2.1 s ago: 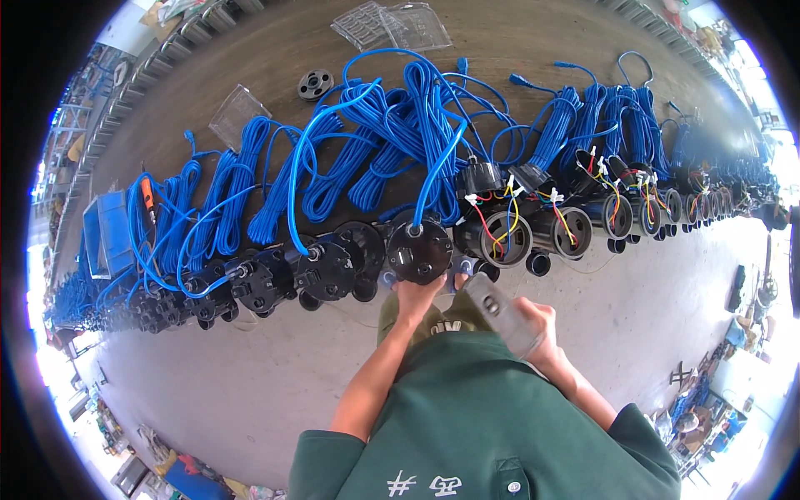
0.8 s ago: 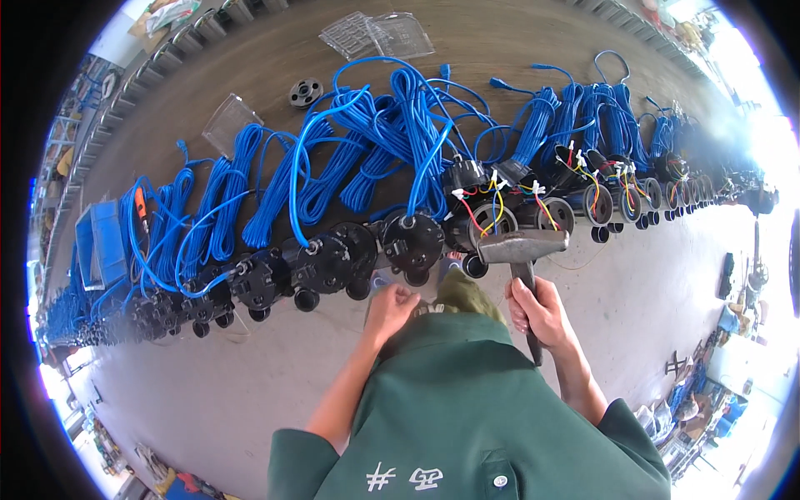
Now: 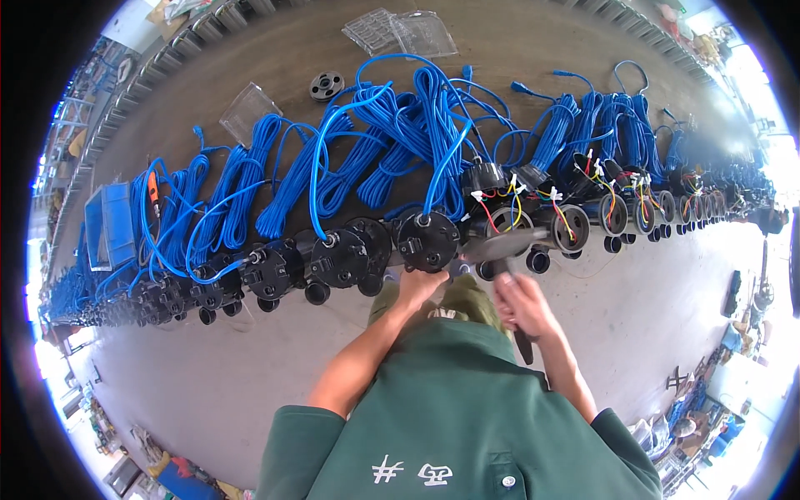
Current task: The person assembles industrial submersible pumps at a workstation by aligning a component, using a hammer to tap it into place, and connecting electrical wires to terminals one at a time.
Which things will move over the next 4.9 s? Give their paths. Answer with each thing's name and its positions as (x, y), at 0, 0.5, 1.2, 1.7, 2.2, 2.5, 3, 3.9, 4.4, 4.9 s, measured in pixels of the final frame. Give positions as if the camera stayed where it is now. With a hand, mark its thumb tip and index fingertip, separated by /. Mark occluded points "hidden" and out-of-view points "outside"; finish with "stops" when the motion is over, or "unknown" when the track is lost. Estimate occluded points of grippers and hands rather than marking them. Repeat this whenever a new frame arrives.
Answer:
steel hammer with dark handle: (505, 265) (517, 277) (506, 281) (505, 281) (527, 269) (621, 252) (612, 220) (629, 219) stops
black pump cap with blue cable: (482, 179) (482, 179) (482, 179) (482, 179) (482, 179) (482, 179) (457, 185) (539, 173) (544, 177) (535, 186)
left hand: (446, 275)/(437, 260) (442, 291)/(430, 281) (443, 286)/(428, 255) (442, 276)/(430, 269) (442, 278)/(432, 288) (510, 282)/(495, 281) (469, 174)/(462, 160) (525, 215)/(491, 181) (510, 229)/(510, 210) (483, 194)/(506, 220)
right hand: (504, 277)/(505, 295) (507, 293)/(513, 304) (496, 303)/(505, 311) (494, 303)/(502, 308) (517, 291)/(523, 295) (614, 267)/(621, 264) (620, 235)/(631, 220) (534, 134)/(524, 135) (547, 144)/(532, 151) (542, 151)/(530, 151)

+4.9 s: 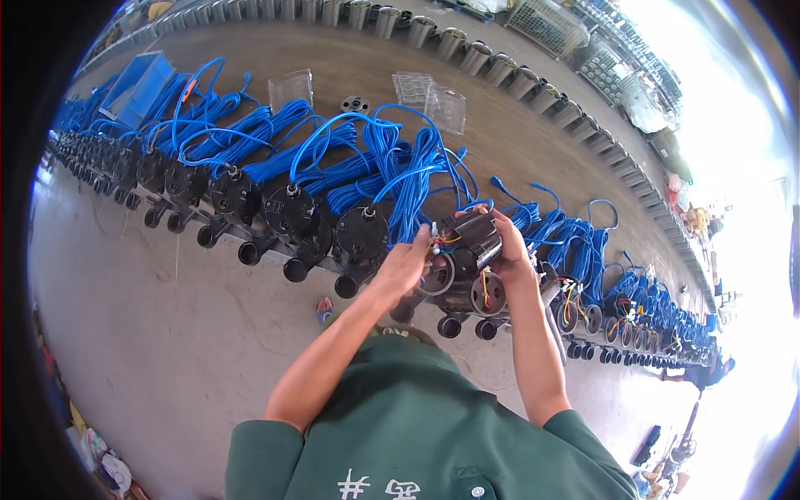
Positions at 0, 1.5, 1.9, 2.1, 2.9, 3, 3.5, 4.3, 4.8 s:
steel hammer with dark handle: (550, 312) (550, 312) (550, 312) (550, 312) (550, 312) (550, 312) (539, 317) (507, 309) (493, 294)
black pump cap with blue cable: (470, 240) (458, 267) (448, 265) (447, 266) (431, 262) (437, 265) (428, 272) stops
left hand: (425, 229)/(434, 266) (434, 288)/(433, 252) (435, 297)/(435, 264) (426, 295)/(425, 260) (433, 270)/(420, 241) (442, 269)/(432, 244) (427, 265)/(427, 246) (426, 271)/(421, 247) (429, 273)/(425, 249)
right hand: (487, 214)/(477, 211) (484, 234)/(475, 237) (474, 234)/(465, 237) (475, 233)/(468, 237) (443, 243)/(441, 237) (459, 243)/(448, 235) (546, 339)/(561, 318) (497, 322)/(500, 334) (488, 309)/(495, 309)

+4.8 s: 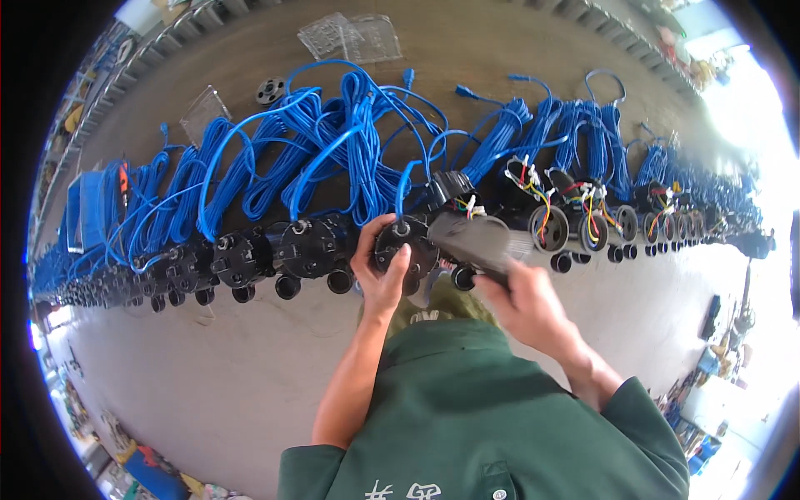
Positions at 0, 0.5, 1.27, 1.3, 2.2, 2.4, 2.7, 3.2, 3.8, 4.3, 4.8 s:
steel hammer with dark handle: (485, 251) (423, 260) (432, 258) (434, 256) (398, 278) (435, 265) (469, 261) (543, 263) (471, 287) (466, 328) (451, 348)
black pump cap with blue cable: (404, 250) (421, 234) (423, 236) (424, 234) (413, 242) (398, 246) stops
left hand: (404, 248)/(392, 220) (442, 268)/(400, 215) (439, 269)/(401, 216) (438, 269)/(400, 216) (427, 272)/(393, 218) (429, 271)/(389, 219) (429, 272)/(379, 226) (424, 278)/(416, 279) (420, 275)/(410, 272) (423, 286)/(412, 268) (420, 286)/(409, 264)
right hand: (480, 280)/(491, 272) (432, 289)/(441, 275) (462, 283)/(465, 279) (449, 280)/(458, 274) (415, 309)/(435, 296) (448, 304)/(463, 301) (484, 294)/(499, 294) (531, 280)/(519, 303) (473, 302)/(477, 317) (471, 334)/(477, 326) (455, 340)/(463, 330)

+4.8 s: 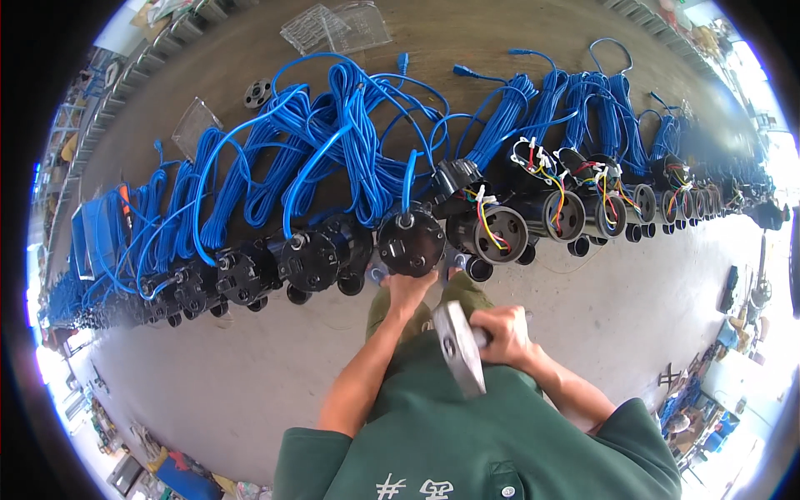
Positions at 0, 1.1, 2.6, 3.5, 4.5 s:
steel hammer with dark handle: (468, 344) (467, 322) (550, 245) (629, 224) (637, 249)
black pump cap with blue cable: (458, 177) (458, 177) (458, 177) (448, 176) (515, 187)
left hand: (434, 276)/(421, 254) (438, 272)/(425, 250) (435, 278)/(425, 271) (468, 183)/(457, 160) (501, 214)/(506, 170)
right hand: (471, 337)/(479, 326) (475, 324)/(480, 315) (532, 260)/(533, 275) (618, 234)/(633, 220) (505, 153)/(500, 173)

